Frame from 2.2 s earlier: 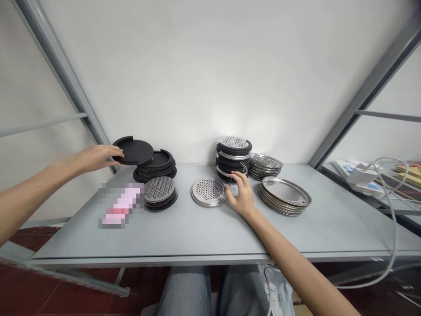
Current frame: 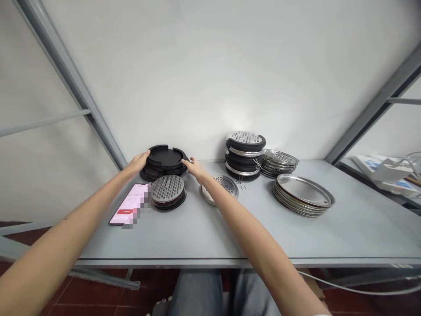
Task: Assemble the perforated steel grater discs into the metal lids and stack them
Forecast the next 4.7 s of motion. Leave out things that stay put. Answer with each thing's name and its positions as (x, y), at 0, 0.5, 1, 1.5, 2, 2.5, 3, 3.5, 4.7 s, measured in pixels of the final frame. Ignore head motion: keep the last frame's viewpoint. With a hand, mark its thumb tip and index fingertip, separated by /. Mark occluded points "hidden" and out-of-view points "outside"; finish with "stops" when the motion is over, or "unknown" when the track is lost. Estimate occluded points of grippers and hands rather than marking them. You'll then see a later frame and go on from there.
left hand: (150, 150)/(152, 155) (153, 149)/(156, 148) (152, 150)/(150, 148) (145, 150)/(141, 148) (164, 154)/(162, 144) (225, 194)/(221, 179) (219, 206)/(223, 192) (139, 191)/(136, 183) (137, 188)/(138, 181)
right hand: (182, 159)/(188, 157) (174, 160)/(180, 157) (170, 161)/(174, 155) (170, 159)/(178, 155) (197, 163)/(194, 162) (247, 180)/(242, 179) (244, 185)/(239, 184) stops

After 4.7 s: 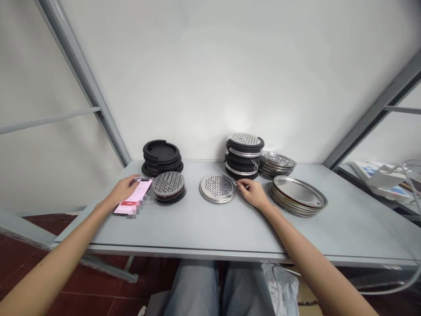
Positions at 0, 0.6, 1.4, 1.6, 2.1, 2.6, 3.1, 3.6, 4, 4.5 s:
left hand: (139, 182)/(141, 177) (145, 183)/(142, 180) (132, 176)/(132, 172) (151, 181)/(154, 178) (222, 198)/(221, 179) (218, 201)/(218, 183) (218, 197)/(214, 181) (218, 202)/(216, 182) (219, 207)/(217, 181) (218, 210)/(217, 181)

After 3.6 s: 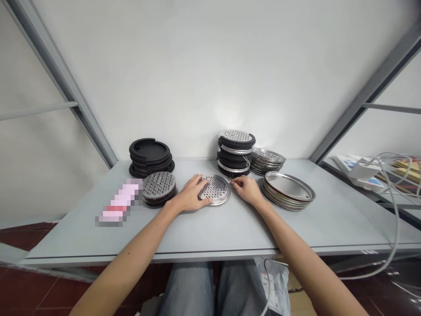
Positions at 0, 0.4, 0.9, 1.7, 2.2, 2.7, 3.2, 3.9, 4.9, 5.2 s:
perforated steel lid: (214, 189) (214, 189) (214, 189) (213, 182) (212, 184) (212, 184) (212, 183) stops
left hand: (211, 202)/(209, 181) (212, 207)/(210, 180) (211, 210)/(210, 180) (211, 192)/(210, 179) (213, 196)/(210, 180) (214, 196)/(211, 180) (213, 194)/(210, 178) (211, 186)/(204, 172) (216, 186)/(202, 167) (216, 186)/(202, 168)
right hand: (234, 183)/(231, 183) (233, 183)/(230, 182) (234, 183)/(229, 182) (231, 182)/(228, 174) (221, 193)/(215, 183) (222, 193)/(216, 183) (221, 193)/(215, 183) (223, 186)/(216, 179) stops

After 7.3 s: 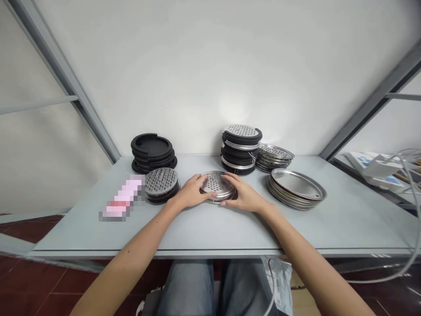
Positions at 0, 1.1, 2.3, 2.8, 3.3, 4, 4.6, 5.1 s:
perforated steel lid: (217, 185) (228, 167) hidden (276, 149) (274, 149) (278, 150) stops
left hand: (216, 195)/(211, 175) (198, 168)/(199, 161) (216, 189)/(212, 177) (215, 187)/(213, 177) (213, 185)/(212, 177) (215, 204)/(211, 176) stops
right hand: (222, 204)/(221, 176) (248, 173)/(242, 164) unknown

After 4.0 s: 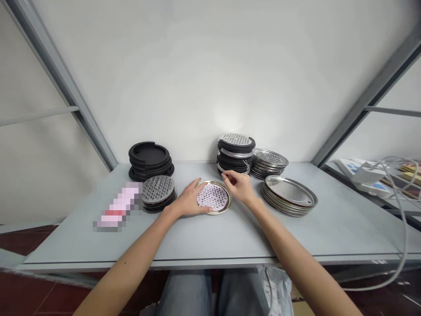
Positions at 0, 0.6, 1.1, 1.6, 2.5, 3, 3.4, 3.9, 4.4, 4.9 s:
metal tray with white perforated insert: (212, 197) (213, 197) (214, 196) (213, 197) (216, 201) (217, 204) (219, 205) (221, 210) (224, 214) (224, 213)
right hand: (225, 178)/(222, 178) (233, 178)/(230, 178) (234, 188)/(237, 188) (234, 186)/(236, 190) (224, 181)/(224, 185) (224, 181)/(225, 183) (217, 194)/(213, 192) (215, 197)/(213, 197) (221, 201)/(214, 196) (220, 199)/(214, 196)

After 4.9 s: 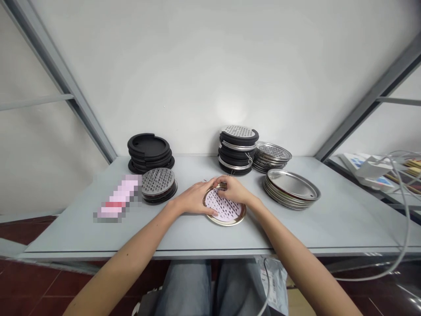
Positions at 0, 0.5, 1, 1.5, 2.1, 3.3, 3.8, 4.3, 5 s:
left hand: (217, 217)/(219, 178) (212, 192)/(217, 186) (212, 190)/(216, 188) (212, 193)/(215, 188) (213, 191)/(214, 191) (214, 189)/(214, 173) (217, 227)/(217, 182) stops
right hand: (221, 192)/(214, 189) (220, 181)/(215, 177) (218, 182)/(214, 179) (217, 181)/(214, 180) (218, 182)/(214, 184) (225, 177)/(220, 175) (224, 183)/(220, 184) (223, 186)/(218, 187) (222, 186)/(220, 188)

